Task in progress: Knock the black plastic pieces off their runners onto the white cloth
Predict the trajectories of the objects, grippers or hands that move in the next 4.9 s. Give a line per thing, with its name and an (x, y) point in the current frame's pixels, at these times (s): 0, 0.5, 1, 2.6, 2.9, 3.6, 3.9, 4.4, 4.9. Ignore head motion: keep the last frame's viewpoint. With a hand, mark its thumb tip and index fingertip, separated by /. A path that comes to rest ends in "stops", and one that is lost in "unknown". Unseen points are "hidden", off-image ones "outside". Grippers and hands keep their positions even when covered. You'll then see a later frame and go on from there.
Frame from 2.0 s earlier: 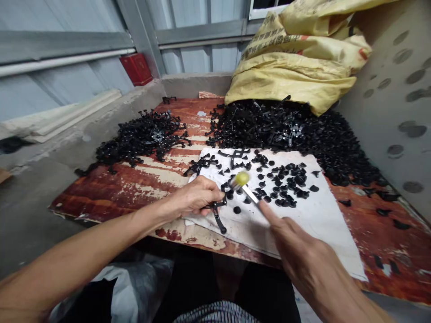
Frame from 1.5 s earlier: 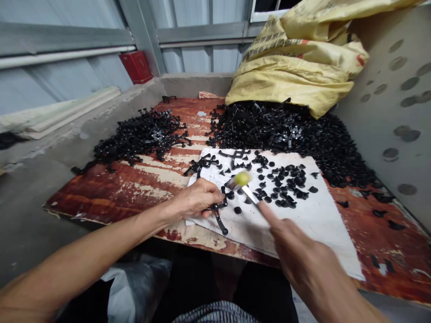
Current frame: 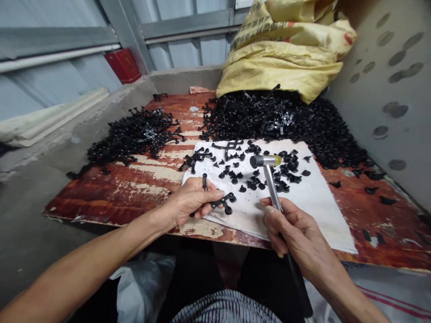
small mallet with yellow and black tips: (273, 194) (273, 194) (273, 194) (253, 200) (310, 197) (280, 198) (277, 195) stops
black branched plastic runner: (214, 199) (216, 198) (216, 198) (217, 197) (217, 198) (217, 197) (213, 192) stops
left hand: (225, 192)/(216, 192) (229, 192)/(219, 193) (228, 192)/(220, 193) (222, 197)/(221, 195) (222, 196)/(219, 194) (220, 183)/(217, 187) (217, 176)/(212, 187) stops
right hand: (264, 202)/(259, 205) (266, 203)/(257, 203) (266, 204)/(257, 203) (298, 241)/(262, 202) (311, 245)/(306, 197) (289, 224)/(279, 193) (285, 214)/(276, 192) (285, 216)/(275, 193) (283, 217)/(275, 195)

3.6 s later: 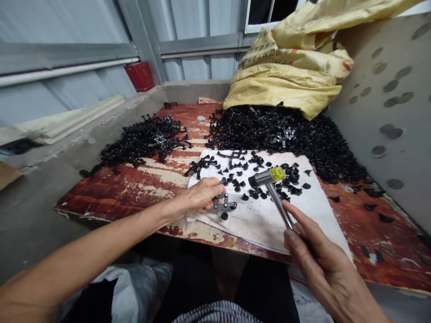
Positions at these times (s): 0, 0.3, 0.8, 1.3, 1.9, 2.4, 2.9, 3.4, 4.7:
small mallet with yellow and black tips: (281, 207) (278, 205) (276, 204) (276, 204) (269, 203) (245, 180) (243, 178) (263, 185) (286, 201)
black branched plastic runner: (221, 203) (217, 198) (216, 197) (215, 196) (212, 195) (213, 195) (214, 195) (218, 205) (226, 197)
left hand: (224, 189)/(221, 193) (222, 183)/(217, 193) (221, 183)/(217, 194) (220, 183)/(215, 193) (219, 184)/(211, 192) (219, 183)/(210, 191) (219, 184)/(211, 192) (229, 195)/(217, 204) (233, 189)/(229, 194)
right hand: (288, 233)/(280, 202) (285, 224)/(277, 202) (285, 226)/(277, 202) (283, 227)/(276, 204) (278, 226)/(269, 201) (266, 206)/(248, 179) (266, 208)/(249, 178) (258, 201)/(253, 195) (277, 208)/(274, 217)

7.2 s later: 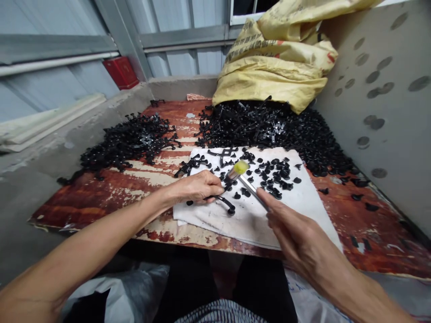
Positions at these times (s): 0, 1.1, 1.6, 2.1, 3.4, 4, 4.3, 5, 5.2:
small mallet with yellow and black tips: (254, 192) (282, 199) (291, 199) hidden (304, 204) stops
black branched plastic runner: (214, 197) (186, 184) hidden hidden hidden hidden hidden hidden hidden
black branched plastic runner: hidden hidden (191, 160) (208, 142) (233, 191) (226, 199) (221, 178) (223, 184) (224, 186)
left hand: (223, 193)/(215, 196) (199, 170)/(196, 171) (196, 162)/(195, 159) (223, 140)/(217, 140) (255, 190)/(239, 188) (238, 194)/(229, 193) (229, 174)/(222, 171) (233, 182)/(225, 185) (234, 189)/(227, 190)
right hand: (277, 219)/(261, 184) (278, 209)/(278, 195) (283, 209)/(282, 201) unknown

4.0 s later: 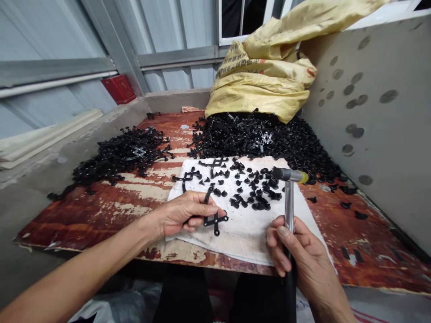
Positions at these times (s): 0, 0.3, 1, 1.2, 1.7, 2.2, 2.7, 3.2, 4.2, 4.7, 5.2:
black branched plastic runner: (211, 214) (208, 191) (209, 197) (210, 200) (197, 190) (198, 189) (201, 181) (202, 180) (194, 188) stops
left hand: (223, 208)/(215, 207) (215, 188)/(208, 184) (218, 196)/(211, 199) (220, 202)/(213, 203) (209, 185)/(200, 185) (209, 184)/(202, 183) (211, 178)/(208, 177) (214, 176)/(207, 175) (203, 186)/(196, 184) stops

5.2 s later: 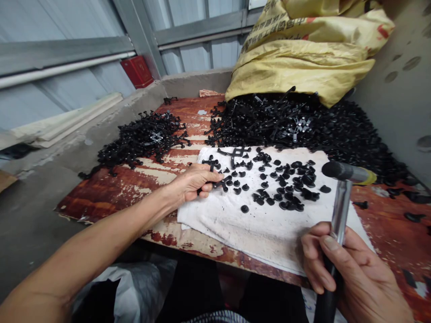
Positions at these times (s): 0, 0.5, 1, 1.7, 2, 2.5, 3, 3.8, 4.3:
small mallet with yellow and black tips: (339, 223) (339, 224) (339, 224) (339, 223) (339, 223) (339, 223) (339, 224) (248, 187) (248, 186)
right hand: (320, 234)/(312, 230) (319, 232)/(312, 229) (319, 233)/(311, 229) (320, 234)/(312, 230) (321, 233)/(312, 229) (321, 235)/(312, 230) (321, 233)/(312, 229) (273, 218)/(251, 186) (276, 218)/(250, 185)

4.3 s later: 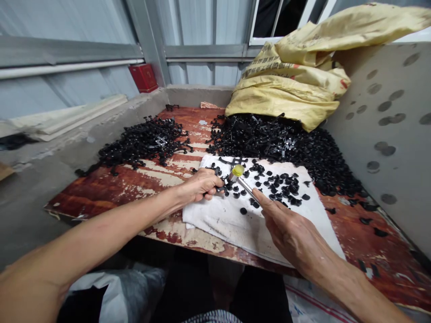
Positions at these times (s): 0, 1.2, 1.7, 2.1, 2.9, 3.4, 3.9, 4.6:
small mallet with yellow and black tips: (249, 190) (257, 191) (256, 191) (285, 206) (287, 209) (286, 209) (279, 212) (312, 224)
black branched plastic runner: (220, 185) (234, 200) (235, 209) (227, 216) (229, 219) (230, 219) (229, 219) (232, 221)
left hand: (223, 185)/(218, 180) (241, 193)/(239, 192) (236, 200)/(232, 205) (231, 202)/(223, 212) (235, 206)/(226, 216) stops
right hand: (271, 217)/(251, 189) (248, 198)/(250, 207) (247, 199)/(246, 206) (277, 215)/(274, 221) (279, 216)/(275, 220) (278, 216)/(275, 219) (282, 229)/(270, 216) (314, 262)/(315, 222)

